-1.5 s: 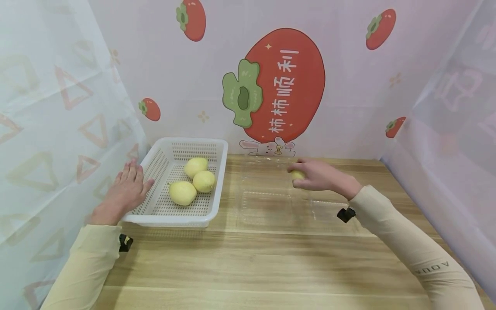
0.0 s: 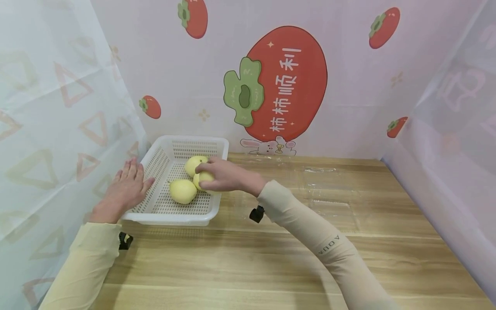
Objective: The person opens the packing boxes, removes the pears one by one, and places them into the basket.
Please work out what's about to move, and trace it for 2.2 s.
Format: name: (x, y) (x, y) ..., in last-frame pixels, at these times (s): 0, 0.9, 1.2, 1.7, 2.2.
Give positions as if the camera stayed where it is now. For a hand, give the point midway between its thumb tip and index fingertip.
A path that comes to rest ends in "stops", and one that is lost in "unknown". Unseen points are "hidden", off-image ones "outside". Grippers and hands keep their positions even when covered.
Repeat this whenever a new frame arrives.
yellow pear: (206, 179) (197, 187) (194, 190) (190, 196) (193, 202)
right hand: (194, 180) (179, 186) (176, 188) (170, 191) (170, 199)

